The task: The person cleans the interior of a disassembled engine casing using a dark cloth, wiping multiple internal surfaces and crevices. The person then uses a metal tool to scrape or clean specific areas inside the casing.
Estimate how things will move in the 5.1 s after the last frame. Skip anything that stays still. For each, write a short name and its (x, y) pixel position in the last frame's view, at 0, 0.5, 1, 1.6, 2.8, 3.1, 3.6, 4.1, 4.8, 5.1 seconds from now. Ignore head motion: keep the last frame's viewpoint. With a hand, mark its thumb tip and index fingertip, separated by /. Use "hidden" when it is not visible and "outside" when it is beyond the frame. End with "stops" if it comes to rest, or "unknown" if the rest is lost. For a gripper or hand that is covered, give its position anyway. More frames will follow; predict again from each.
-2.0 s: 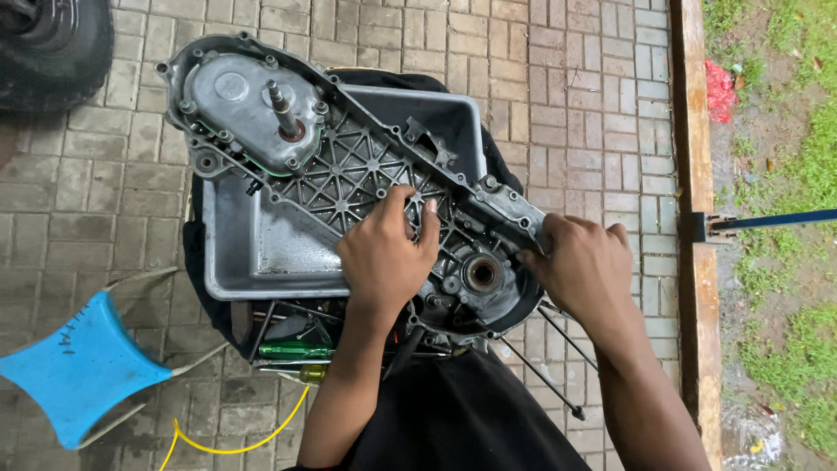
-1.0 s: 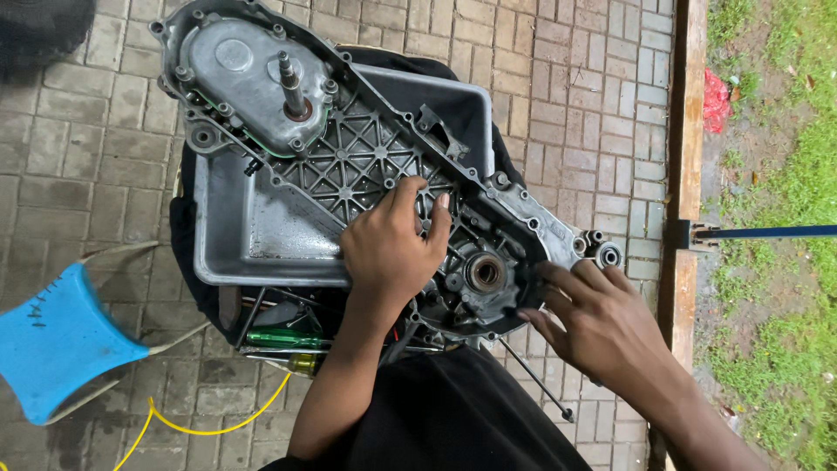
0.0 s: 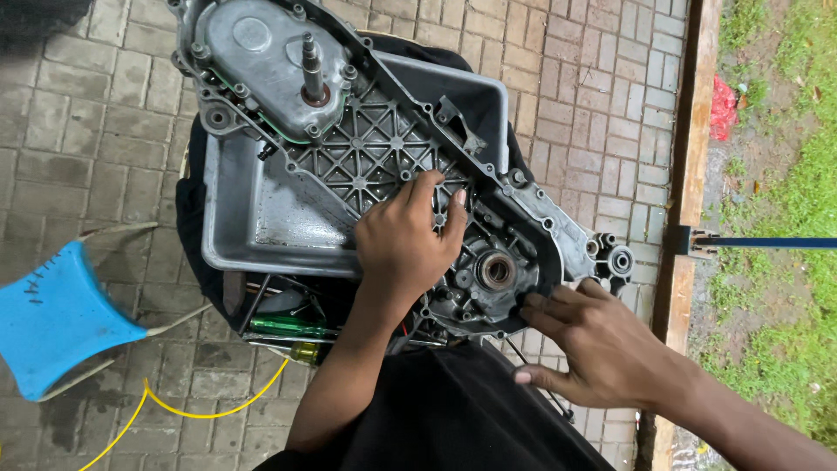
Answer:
small dark cloth: (522, 307) (536, 272) (537, 272) (546, 226) (559, 226) (551, 243) (524, 239) hidden hidden hidden
right hand: (520, 381)/(526, 319) (530, 331)/(549, 292) (541, 289)/(553, 289) (539, 250)/(550, 213) (527, 246)/(564, 194) (548, 248)/(551, 242) (537, 252)/(532, 257) (529, 250)/(528, 257) (527, 250)/(524, 256) (533, 265)/(527, 258)

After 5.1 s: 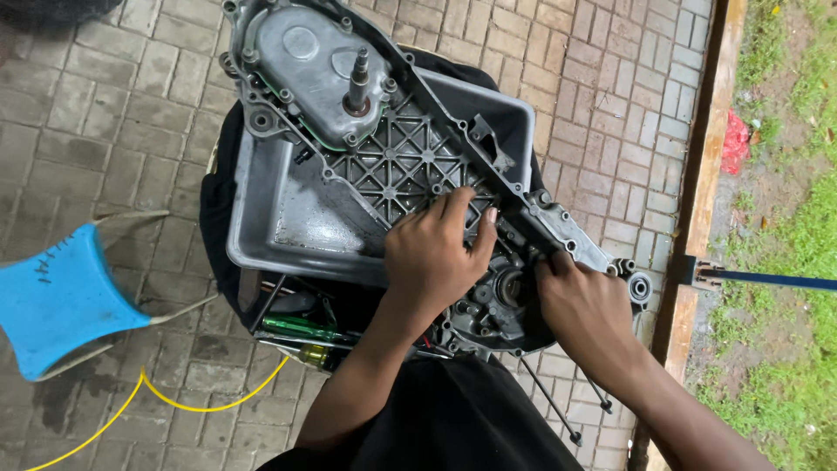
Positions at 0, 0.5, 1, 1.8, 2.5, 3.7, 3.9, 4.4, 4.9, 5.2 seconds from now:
small dark cloth: hidden (539, 273) (548, 283) (530, 246) hidden (512, 230) (508, 226) (521, 236) (521, 237) (516, 224)
left hand: (493, 214)/(473, 195) (491, 215)/(472, 197) (492, 216)/(474, 198) (495, 214)/(476, 196) (492, 214)/(471, 195) (491, 211)/(472, 194) (484, 208)/(478, 198) (503, 222)/(496, 231) (499, 220)/(500, 228) (492, 211)/(496, 217)
right hand: (552, 287)/(547, 279) (545, 296)/(552, 288) (561, 280)/(587, 257) (536, 261)/(527, 265) (537, 271)/(525, 266) (530, 250)/(519, 242) (525, 246)/(513, 241) (526, 254)/(522, 246) (535, 261)/(530, 256) (532, 250)/(529, 252)

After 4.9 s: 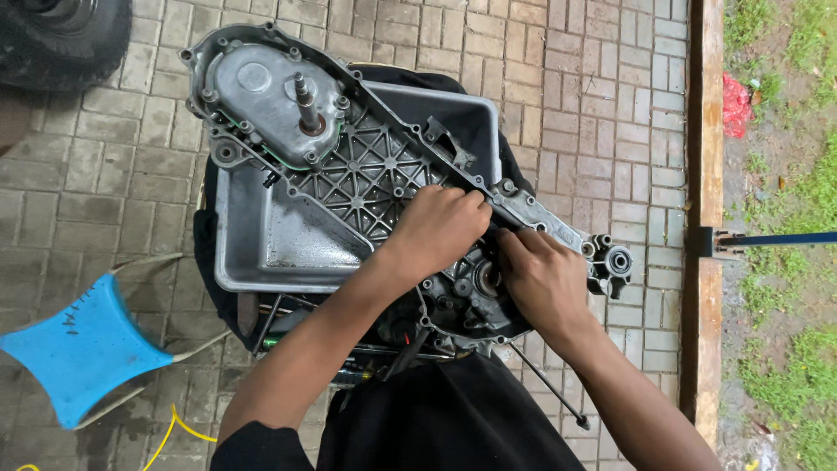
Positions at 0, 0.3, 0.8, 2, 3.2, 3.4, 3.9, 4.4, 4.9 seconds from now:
small dark cloth: (493, 228) (487, 216) (491, 218) (489, 218) (487, 214) (490, 210) (475, 215) (473, 215) (488, 224)
left hand: (472, 215)/(472, 223) (464, 207)/(468, 212) (465, 215)/(467, 215) (467, 215)/(463, 221) (469, 223)/(460, 225) (471, 217)/(464, 226) (450, 232)/(459, 228) (473, 243)/(473, 234) (480, 231)/(478, 239)
right hand: (509, 249)/(503, 245) (504, 238)/(501, 241) (516, 253)/(509, 243) (518, 257)/(514, 247) (545, 239)/(542, 225) (560, 225)/(559, 215) (571, 225)/(567, 226) (572, 226)/(570, 230) (577, 227)/(574, 233)

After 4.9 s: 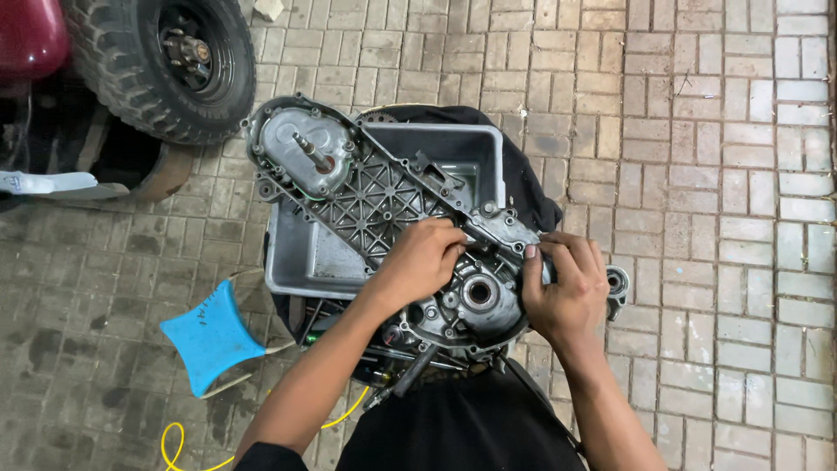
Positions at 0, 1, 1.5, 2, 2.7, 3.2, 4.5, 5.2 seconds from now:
small dark cloth: (468, 243) (466, 219) (467, 218) hidden hidden hidden hidden hidden
left hand: (460, 250)/(460, 257) (468, 249)/(468, 252) (467, 250)/(467, 254) (443, 290)/(441, 293) (445, 284)/(451, 288) (455, 303)/(456, 305) (452, 304)/(451, 305) (449, 279)/(448, 283)

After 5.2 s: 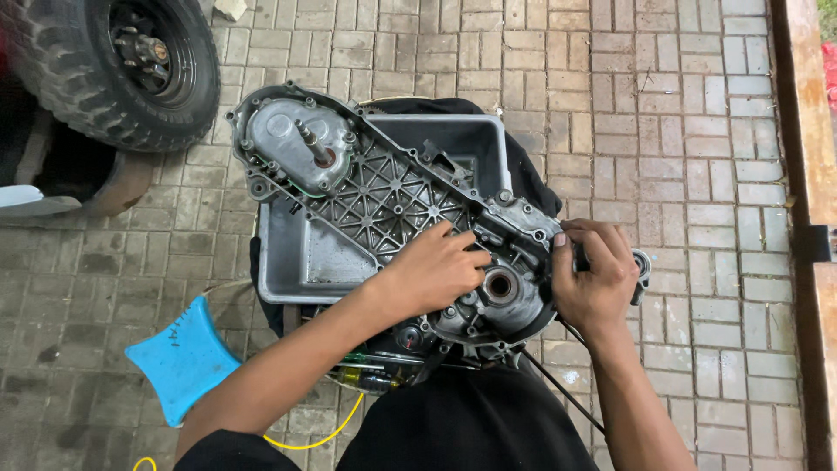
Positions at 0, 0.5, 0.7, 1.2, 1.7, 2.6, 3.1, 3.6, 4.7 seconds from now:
small dark cloth: hidden hidden hidden hidden hidden (325, 323) (352, 341) stops
left hand: (467, 274)/(467, 278) (467, 298)/(473, 304) (458, 277)/(464, 279) (462, 280)/(471, 281) (467, 280)/(472, 286) (310, 331)/(318, 341) (342, 375)/(344, 358) (342, 398)/(341, 385) (297, 370)/(300, 363)
right hand: (563, 233)/(562, 241) (563, 232)/(561, 243) (563, 232)/(563, 240) (563, 234)/(562, 242) (562, 231)/(563, 240) (558, 295)/(555, 303) (452, 402)/(454, 392) (478, 392)/(473, 384) (464, 414)/(456, 406)

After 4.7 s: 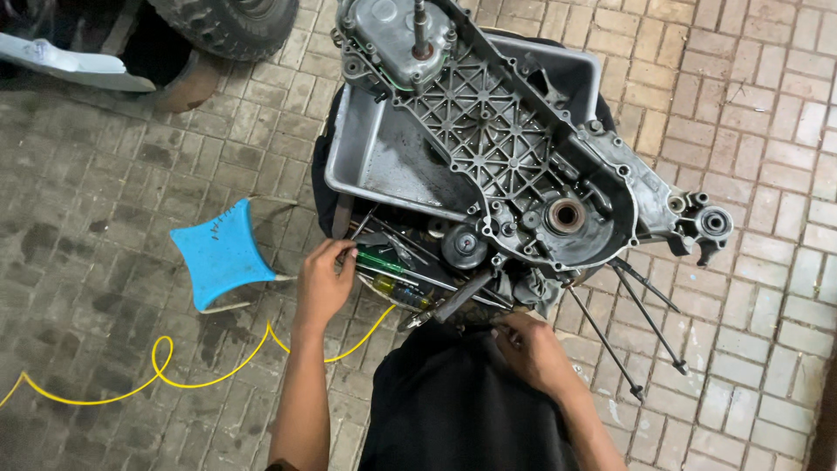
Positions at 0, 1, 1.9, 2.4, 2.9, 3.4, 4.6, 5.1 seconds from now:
long thin metal scraping tool: (445, 285) hidden (612, 277) (594, 217) (609, 211) (578, 188) (562, 167) (562, 163)
left hand: (352, 252)/(355, 248) (346, 266)/(343, 261) (518, 235)/(496, 229) (514, 202)/(529, 194) (513, 196)/(529, 191) stops
right hand: (497, 335)/(491, 327) (395, 292)/(395, 276) (564, 263)/(564, 226) (560, 203)/(568, 215) (566, 193)/(572, 198) (553, 193)/(562, 196) (544, 190)/(551, 189) (544, 189)/(553, 189)

